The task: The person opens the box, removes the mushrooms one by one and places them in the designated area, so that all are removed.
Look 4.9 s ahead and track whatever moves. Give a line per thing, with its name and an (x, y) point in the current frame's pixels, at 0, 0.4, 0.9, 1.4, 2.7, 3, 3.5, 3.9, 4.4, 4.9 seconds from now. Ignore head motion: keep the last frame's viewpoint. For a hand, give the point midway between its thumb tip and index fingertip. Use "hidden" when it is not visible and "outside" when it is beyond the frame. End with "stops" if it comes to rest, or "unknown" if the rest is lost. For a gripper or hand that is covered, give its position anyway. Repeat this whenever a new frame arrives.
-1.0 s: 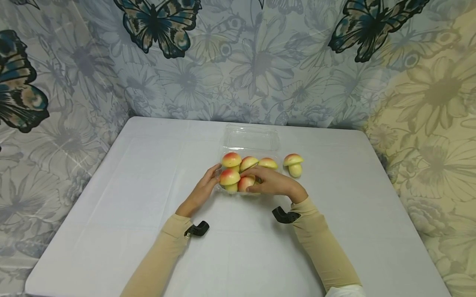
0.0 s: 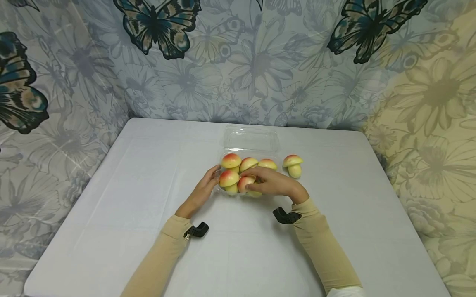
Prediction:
yellow toy mushroom with red-tipped cap: (248, 186) (249, 186) (249, 185) (250, 184) (250, 177) (252, 175) (257, 170) (265, 164) (272, 157) (280, 154)
left hand: (226, 172) (226, 172) (223, 177) (222, 182) stops
right hand: (250, 183) (250, 185) (251, 184) (252, 182) (253, 176) (255, 173) (262, 167) (270, 160) (278, 152) (287, 148)

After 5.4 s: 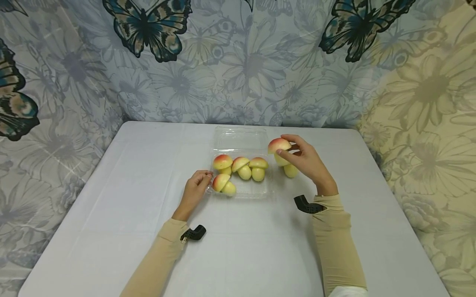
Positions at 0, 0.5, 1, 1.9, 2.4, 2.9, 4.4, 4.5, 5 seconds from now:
yellow toy mushroom with red-tipped cap: (280, 151) (288, 148) (292, 146) (302, 146) (306, 148) (310, 149) (310, 155) stops
right hand: (286, 144) (295, 139) (299, 138) (311, 137) (316, 138) (318, 140) (318, 146) stops

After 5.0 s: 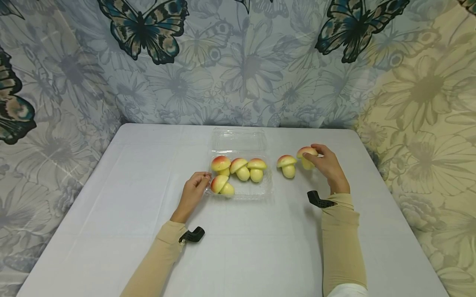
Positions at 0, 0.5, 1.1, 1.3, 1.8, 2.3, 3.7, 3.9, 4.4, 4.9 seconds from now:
yellow toy mushroom with red-tipped cap: (307, 158) (307, 160) (307, 161) (307, 162) (307, 163) (301, 166) stops
right hand: (315, 148) (315, 149) (316, 152) (315, 152) (315, 152) (315, 152) (308, 137) (301, 134) (282, 131) (261, 138)

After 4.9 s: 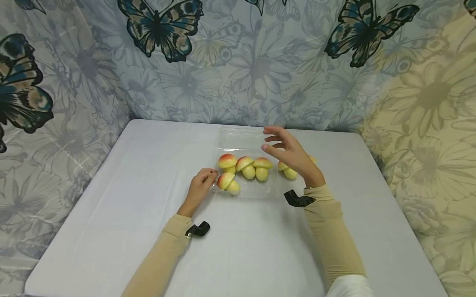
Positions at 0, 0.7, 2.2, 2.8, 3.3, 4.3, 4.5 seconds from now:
right hand: (270, 137) (246, 155) (235, 180) stops

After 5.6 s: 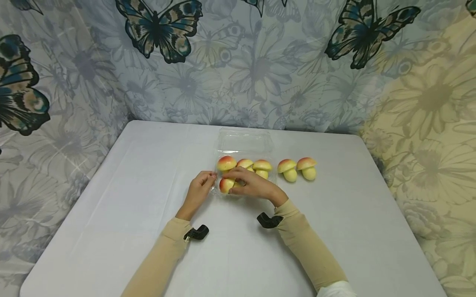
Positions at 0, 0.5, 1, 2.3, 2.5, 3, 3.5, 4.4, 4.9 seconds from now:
yellow toy mushroom with red-tipped cap: (230, 186) (229, 186) (229, 186) (231, 183) (231, 183) (233, 181) (237, 175) (244, 169) (247, 165)
right hand: (233, 184) (231, 185) (232, 186) (234, 182) (234, 182) (235, 179) (241, 174) (247, 166) (252, 162)

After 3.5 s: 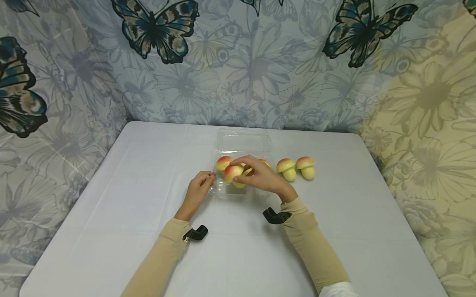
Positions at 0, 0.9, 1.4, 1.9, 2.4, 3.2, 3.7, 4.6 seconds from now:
yellow toy mushroom with red-tipped cap: (235, 175) (242, 169) (245, 165) (250, 161) (255, 157) (265, 153) (267, 153) (277, 152)
right hand: (239, 174) (246, 166) (250, 162) (255, 157) (261, 153) (272, 148) (274, 147) (283, 145)

